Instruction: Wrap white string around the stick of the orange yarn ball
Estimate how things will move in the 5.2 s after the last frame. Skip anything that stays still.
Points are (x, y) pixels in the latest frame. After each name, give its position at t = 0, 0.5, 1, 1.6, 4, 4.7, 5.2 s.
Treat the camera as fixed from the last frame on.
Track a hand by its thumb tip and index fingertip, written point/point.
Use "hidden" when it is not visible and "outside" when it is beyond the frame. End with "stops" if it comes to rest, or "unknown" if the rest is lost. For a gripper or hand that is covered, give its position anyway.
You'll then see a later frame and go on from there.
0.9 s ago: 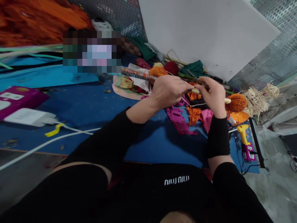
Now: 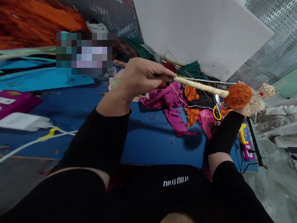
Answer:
stick with orange yarn ball: (181, 81) (183, 76) (184, 75) (186, 76) (183, 77) (185, 74) (185, 74)
white string: (200, 80) (189, 103) (180, 96) (181, 92) hidden (184, 85) (183, 86)
left hand: (168, 77)/(174, 76) (178, 76)/(180, 74) (177, 77)/(183, 75) (178, 78)/(182, 77) (177, 78)/(180, 77) (178, 77)/(183, 75) (178, 78)/(183, 78)
right hand: (240, 81)/(238, 88) (212, 81)/(213, 82) (184, 83)/(180, 86) (184, 86)/(179, 88) unknown

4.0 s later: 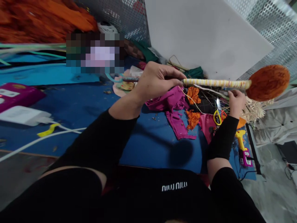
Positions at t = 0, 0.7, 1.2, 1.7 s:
white string: hidden (188, 89) (187, 90) (188, 95)

